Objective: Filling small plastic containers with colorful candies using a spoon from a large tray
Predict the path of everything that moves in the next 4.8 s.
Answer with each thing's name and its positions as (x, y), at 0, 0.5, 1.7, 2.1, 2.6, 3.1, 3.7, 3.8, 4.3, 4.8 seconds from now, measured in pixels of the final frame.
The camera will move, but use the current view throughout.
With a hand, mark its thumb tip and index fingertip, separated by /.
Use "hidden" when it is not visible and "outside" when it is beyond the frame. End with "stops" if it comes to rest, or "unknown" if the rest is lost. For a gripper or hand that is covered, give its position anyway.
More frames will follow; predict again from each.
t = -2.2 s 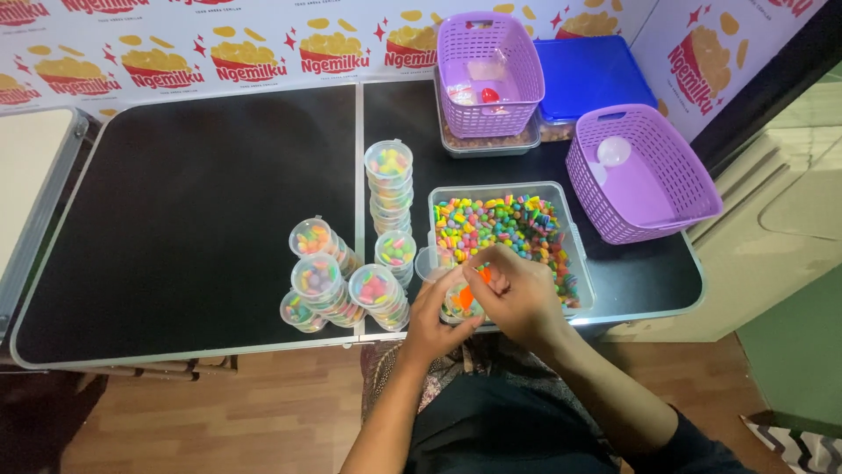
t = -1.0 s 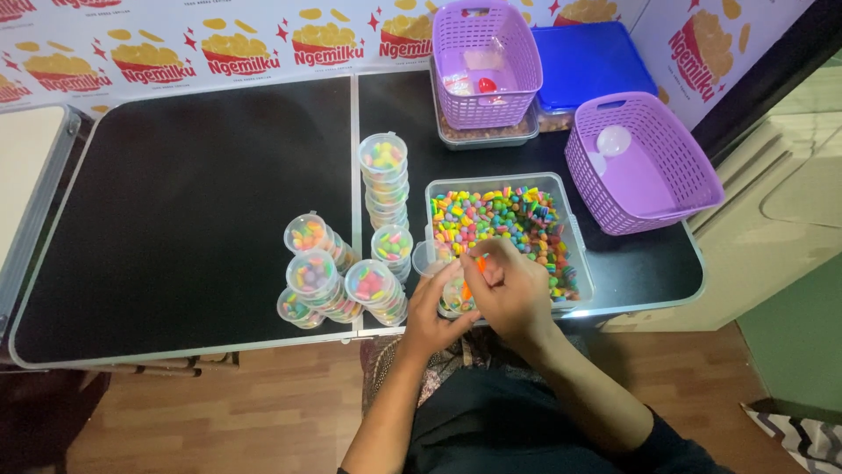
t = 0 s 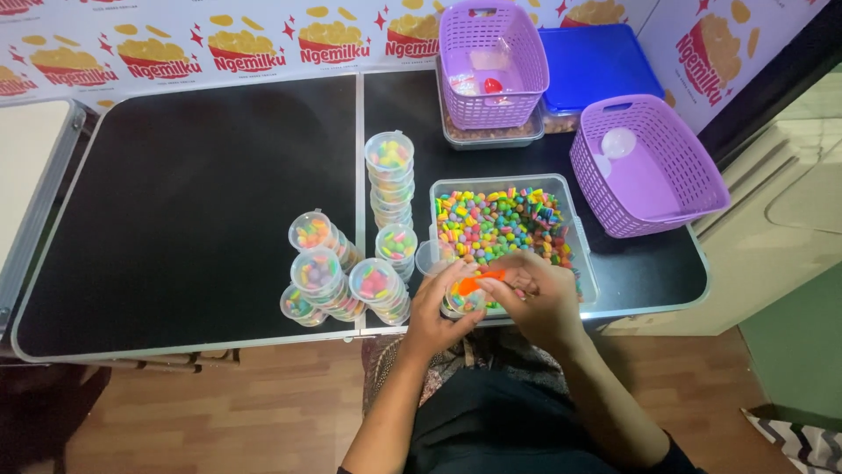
orange plastic spoon: (482, 279) (486, 291) (544, 240) (543, 224) (551, 223) (542, 237) (550, 243) (552, 240) (552, 243) (539, 238)
right hand: (482, 275)/(487, 261) (482, 297)/(481, 279) (557, 245)/(559, 236) (551, 231)/(549, 219) (561, 228)/(558, 217) (549, 235)/(543, 231) (565, 235)/(559, 234) (572, 235)/(562, 231) (561, 237)/(556, 238) (545, 226)/(543, 231)

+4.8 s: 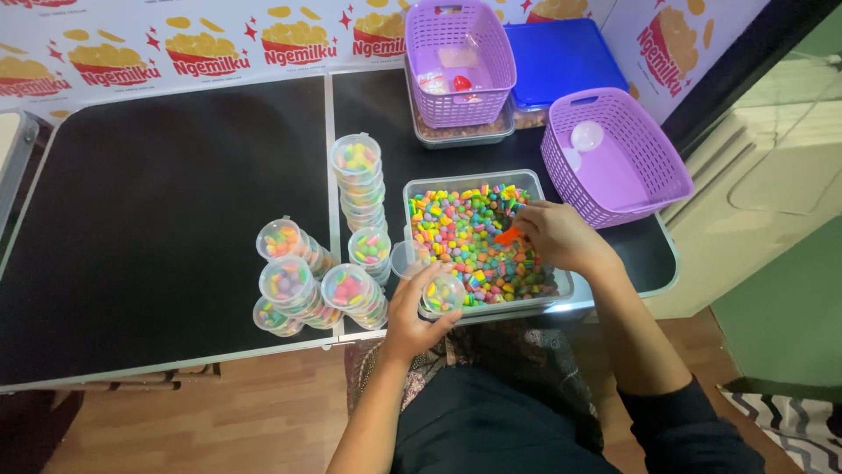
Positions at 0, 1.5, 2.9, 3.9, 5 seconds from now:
orange plastic spoon: (512, 234) (510, 235) (473, 259) (462, 289) (460, 290)
right hand: (517, 222)/(516, 227) (523, 222)/(524, 234) (485, 250)/(482, 254) (469, 291)/(473, 283) (471, 299)/(470, 295)

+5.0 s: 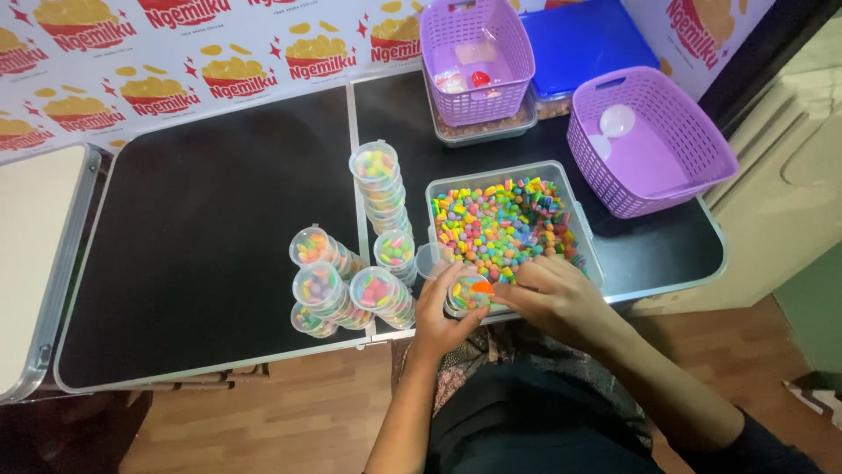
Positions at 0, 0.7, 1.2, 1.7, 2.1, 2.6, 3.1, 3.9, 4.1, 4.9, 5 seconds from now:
orange plastic spoon: (487, 288) (502, 279) (525, 216) (518, 227) (496, 206) hidden hidden (515, 256) (502, 277) (481, 290) (479, 288)
right hand: (499, 297)/(497, 292) (518, 288)/(515, 282) (529, 216)/(533, 213) (520, 216)/(528, 223) (502, 208)/(511, 208) (495, 214)/(499, 222) (499, 212)/(502, 220) (521, 248)/(520, 258) (501, 273)/(508, 280) (496, 281)/(487, 285) (496, 273)/(489, 280)

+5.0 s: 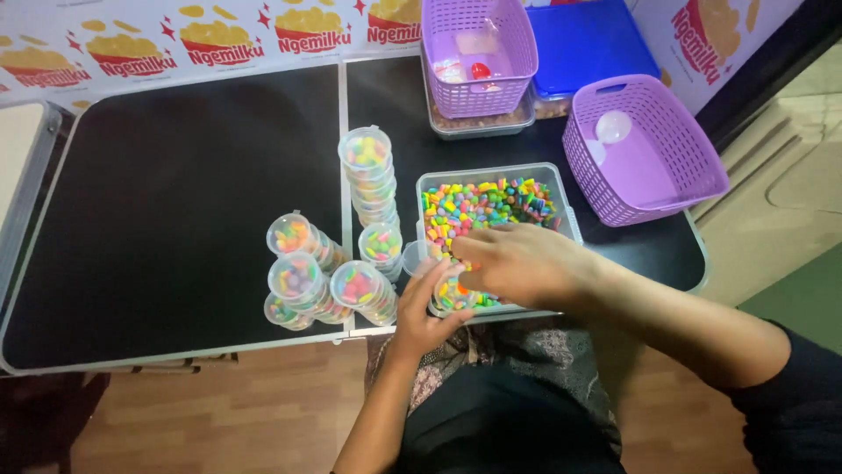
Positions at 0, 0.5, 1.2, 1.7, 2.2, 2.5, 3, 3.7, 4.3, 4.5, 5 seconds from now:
orange plastic spoon: (464, 287) (502, 256) (514, 228) (507, 241) (511, 243) (515, 239) (499, 236) (504, 242) (500, 242) (500, 241) (489, 263)
right hand: (483, 273)/(475, 280) (523, 254)/(515, 247) (521, 224)/(523, 224) (506, 234)/(522, 242) (509, 237)/(518, 241) (510, 233)/(518, 235) (500, 233)/(506, 232) (503, 238)/(508, 248) (500, 243)/(498, 247) (499, 243)/(504, 251) (489, 262)/(488, 263)

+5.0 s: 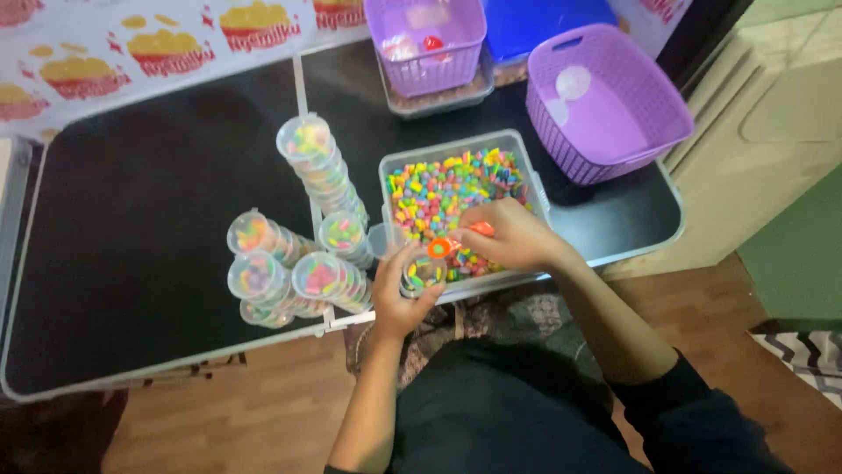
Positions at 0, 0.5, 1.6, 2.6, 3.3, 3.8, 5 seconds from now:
orange plastic spoon: (458, 240) (478, 199) (479, 215) (486, 258) (493, 264) (482, 258) (466, 262)
right hand: (457, 239)/(458, 239) (482, 197)/(490, 196) (474, 217)/(485, 214) (489, 257)/(487, 260) (486, 269)/(484, 273) (481, 256)/(489, 269) (464, 259)/(465, 272)

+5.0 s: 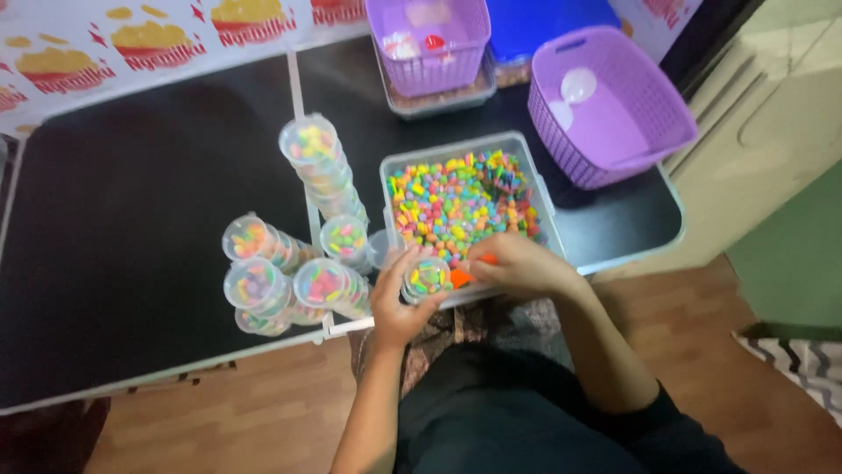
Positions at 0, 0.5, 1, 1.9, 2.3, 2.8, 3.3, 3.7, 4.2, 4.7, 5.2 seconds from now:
orange plastic spoon: (471, 270) (477, 257) (503, 218) (481, 204) (478, 204) (481, 211) (457, 258) (453, 269) (515, 251) (536, 246) (536, 246)
small clear plastic cup with hinged lid: (426, 279) (426, 279) (429, 282) (431, 280) (432, 280) (430, 278) (428, 280) (428, 281) (445, 283) (505, 330) (539, 325)
left hand: (449, 290)/(415, 246) (452, 295)/(415, 247) (453, 294)/(416, 247) (458, 294)/(423, 248) (453, 294)/(421, 249) (455, 293)/(421, 249) (453, 291)/(422, 245) (457, 291)/(424, 246) (470, 306)/(444, 263) (493, 354)/(484, 257) (532, 329)/(537, 301)
right hand: (469, 267)/(470, 280) (483, 252)/(482, 270) (505, 221)/(503, 213) (490, 205)/(501, 207) (483, 198)/(497, 208) (485, 201)/(505, 221) (458, 252)/(483, 255) (456, 266)/(472, 266) (522, 247)/(527, 237) (519, 381)/(522, 342) (548, 337)/(546, 305)

